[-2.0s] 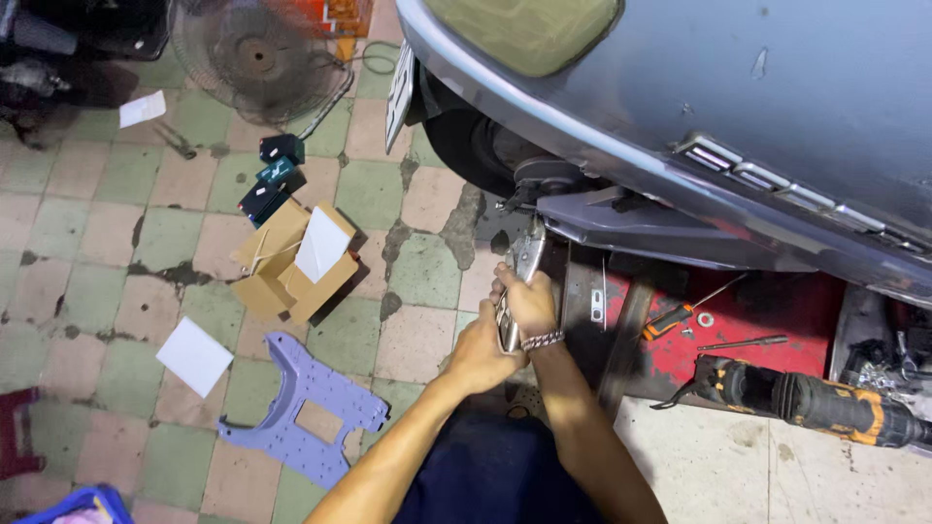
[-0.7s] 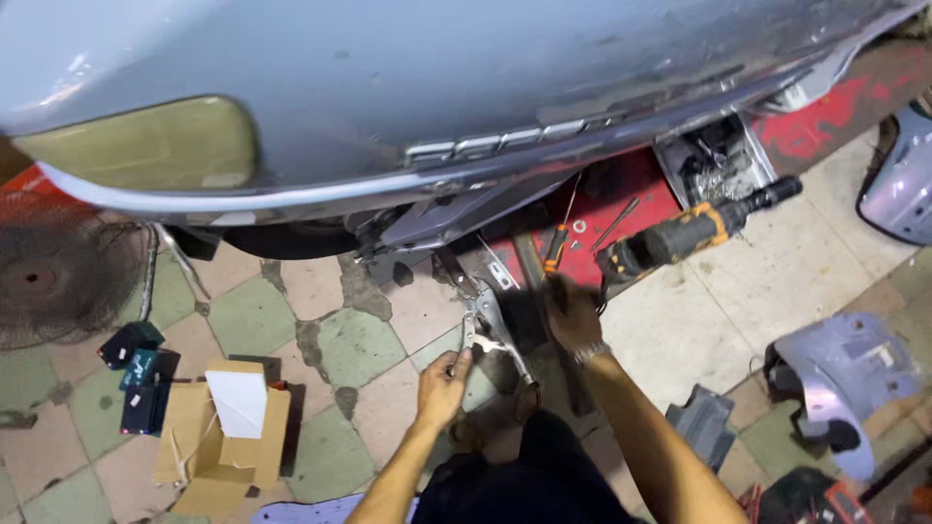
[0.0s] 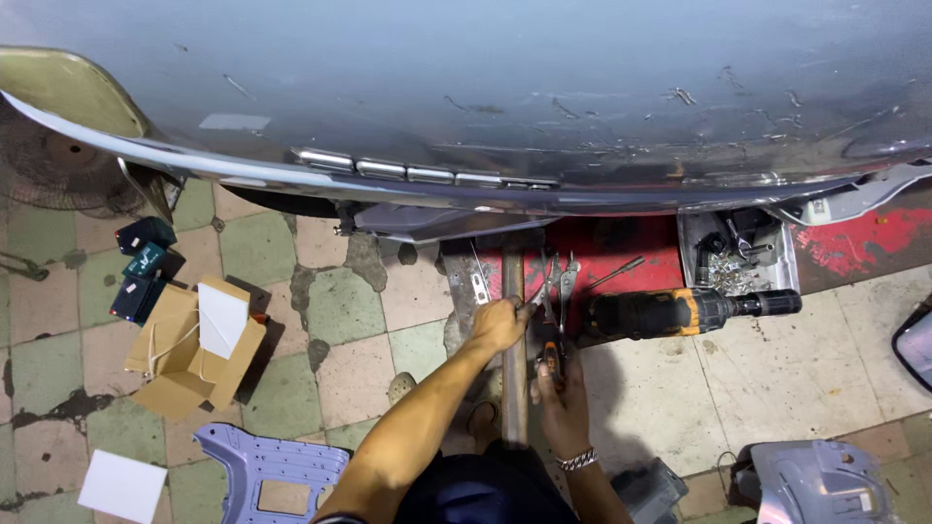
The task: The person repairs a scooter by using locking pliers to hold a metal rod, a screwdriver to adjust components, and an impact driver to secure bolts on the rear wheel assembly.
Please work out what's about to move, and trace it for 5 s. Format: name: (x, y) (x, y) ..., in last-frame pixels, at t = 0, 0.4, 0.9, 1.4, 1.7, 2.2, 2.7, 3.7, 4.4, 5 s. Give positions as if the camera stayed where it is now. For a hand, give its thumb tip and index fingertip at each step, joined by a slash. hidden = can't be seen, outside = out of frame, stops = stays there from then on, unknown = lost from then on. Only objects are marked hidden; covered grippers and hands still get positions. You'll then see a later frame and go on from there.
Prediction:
orange and black screwdriver: (550, 349) (461, 370) (377, 339) (367, 335) stops
left hand: (529, 307)/(517, 310) (430, 287)/(445, 289) (353, 253)/(360, 247) (358, 252)/(363, 250) (360, 250)/(361, 250) (363, 249)/(364, 255) (364, 247)/(361, 258) (366, 246)/(355, 254) stops
right hand: (541, 367)/(555, 341) (479, 401)/(469, 376) (397, 368)/(390, 354) (395, 365)/(372, 366) (401, 362)/(372, 357) (385, 355)/(361, 356) (381, 353)/(350, 358) (377, 359)/(366, 368) (380, 356)/(363, 362) (362, 361)/(357, 363)

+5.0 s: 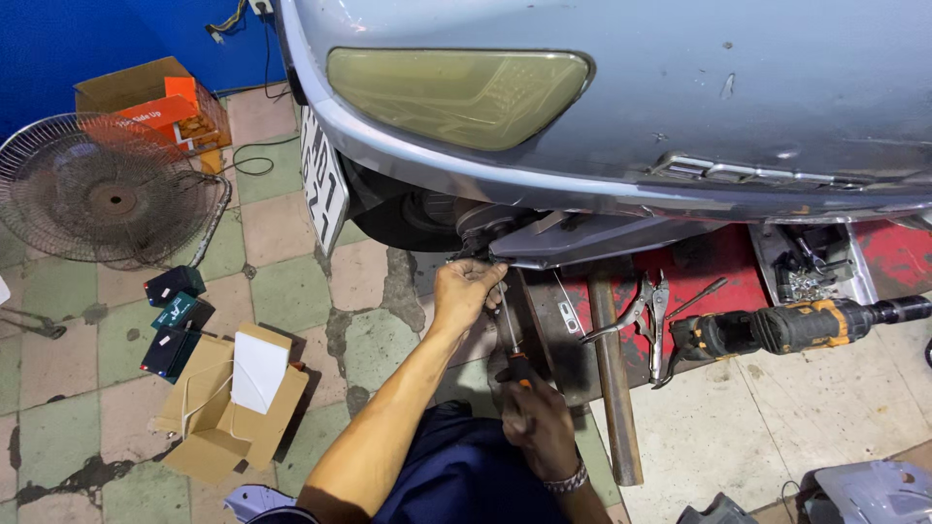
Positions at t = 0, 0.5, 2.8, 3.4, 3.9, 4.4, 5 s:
orange and black screwdriver: (518, 360) (516, 357) hidden (528, 372) (515, 383) stops
left hand: (505, 266)/(499, 274) (508, 279)/(506, 286) (503, 337)/(491, 350) (518, 362)/(531, 369) (514, 364)/(528, 372) (526, 362)/(521, 364) (505, 306)/(490, 299)
right hand: (518, 387)/(509, 390) (516, 390)/(514, 394) (490, 380)/(489, 398) (523, 405)/(519, 386) (512, 410)/(507, 406) (529, 402)/(532, 424) (536, 387)/(509, 395)

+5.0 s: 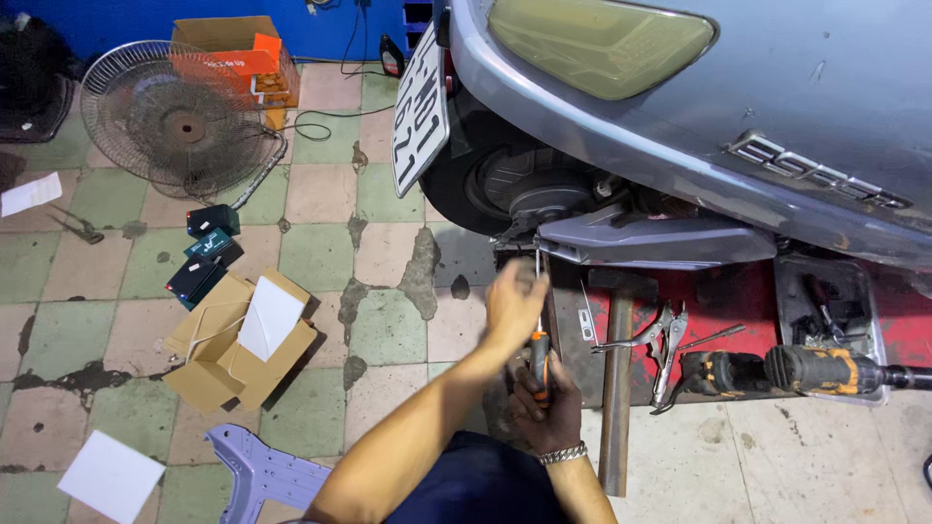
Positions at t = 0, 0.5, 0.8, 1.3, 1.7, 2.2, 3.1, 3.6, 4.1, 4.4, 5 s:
left hand: (547, 278)/(533, 271) (541, 244)/(534, 249) (549, 247)/(536, 245) (550, 251)/(538, 251) (551, 260)/(541, 262) (553, 248)/(548, 255) (543, 250)/(542, 258) (548, 261)/(539, 259) (553, 269)/(546, 273) (549, 268)/(546, 284) (551, 273)/(546, 281)
right hand: (559, 357)/(533, 358) (561, 359)/(535, 357) (563, 360)/(548, 361) (544, 359)/(532, 354) (544, 366)/(534, 358) (545, 364)/(538, 359) (549, 362)/(537, 361) (567, 362)/(537, 352) (543, 363)/(546, 355) (564, 365)/(543, 376) (539, 365)/(558, 355)

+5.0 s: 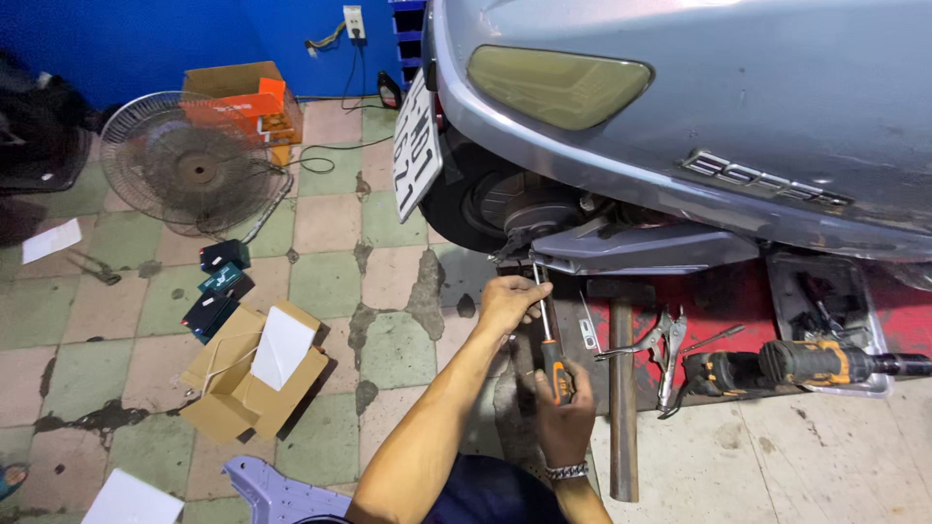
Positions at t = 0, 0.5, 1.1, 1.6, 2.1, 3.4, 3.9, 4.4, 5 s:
orange and black screwdriver: (550, 346) (552, 344) (561, 379) (620, 434) (678, 404) (666, 321) (677, 323) stops
small slotted metal plate with rod: (588, 333) (588, 333) (588, 333) (588, 333) (588, 333) hidden (555, 326) (546, 276) (544, 266)
left hand: (545, 287)/(541, 296) (544, 273)/(530, 272) (544, 264)/(526, 265) (545, 264)/(535, 266) (566, 260)/(553, 269) (594, 339)/(578, 335) (557, 327)/(551, 319) (538, 282)/(533, 269) (545, 266)/(539, 258)
right hand: (539, 375)/(556, 364) (543, 369)/(567, 350) (553, 407)/(584, 389) (609, 459)/(634, 445) (677, 422)/(688, 405) (659, 337)/(671, 312) (607, 326)/(610, 314) (567, 279)/(561, 276) (560, 267)/(557, 267)

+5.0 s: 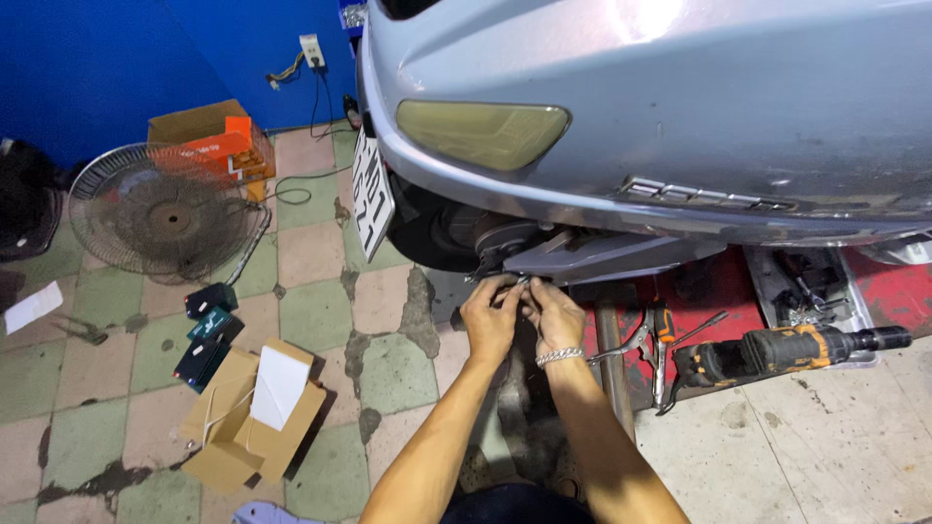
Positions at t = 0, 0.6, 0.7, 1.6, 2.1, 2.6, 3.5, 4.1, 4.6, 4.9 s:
left hand: (518, 287)/(512, 279) (509, 285)/(508, 276) (510, 286)/(510, 278) (506, 277)/(494, 269) (529, 349)/(519, 345) (552, 414)/(548, 415) (637, 352)/(637, 337) (620, 347)/(605, 335) (633, 364)/(622, 348) (651, 358)/(634, 336)
right hand: (536, 283)/(533, 283) (530, 281)/(528, 283) (527, 281)/(525, 281) (533, 287)/(526, 283) (648, 389)/(648, 385) (732, 341)/(795, 350) (689, 436)/(688, 427) (657, 346)/(670, 320) (652, 324)/(666, 313) (648, 346)/(660, 333)

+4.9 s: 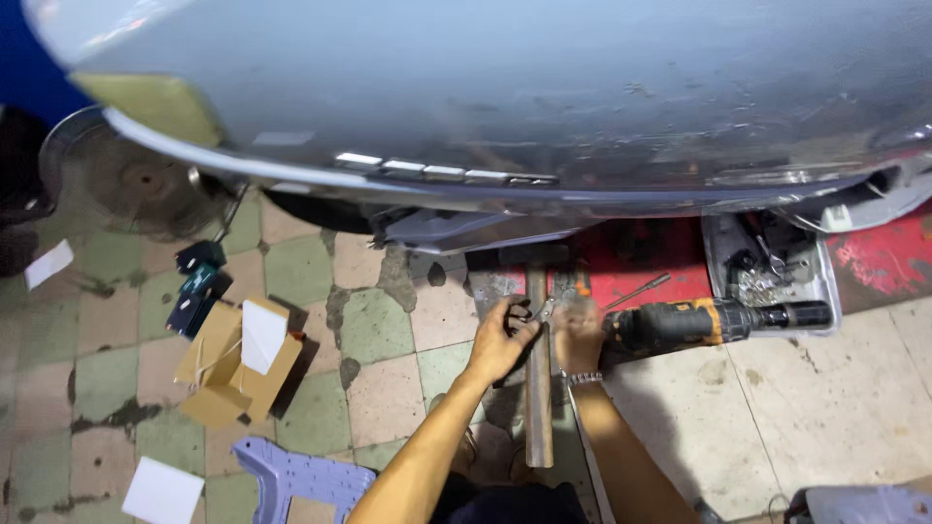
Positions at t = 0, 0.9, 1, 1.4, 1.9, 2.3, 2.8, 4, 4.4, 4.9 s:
orange and black screwdriver: (590, 277) (612, 272) stops
orange and black impact driver: (699, 322) (699, 322) (699, 322) (699, 322) (699, 322) (699, 322) (699, 322) (742, 319) (744, 310) (740, 308)
left hand: (535, 328)/(524, 305) (399, 252)/(414, 255) (397, 249)/(414, 251) (401, 246)/(431, 247) (406, 246)/(418, 258) (412, 248)/(406, 251) (410, 244)/(411, 252) (585, 338)/(583, 319) (590, 332)/(590, 310) (625, 317)/(619, 304)
right hand: (557, 313)/(573, 298) (461, 299)/(459, 296) (463, 301)/(461, 299) (455, 304)/(451, 304) (462, 311)/(457, 309) (469, 323)/(465, 321) (486, 333)/(484, 331) (737, 318)/(723, 299) (697, 321)/(724, 295) (717, 388)/(725, 373)

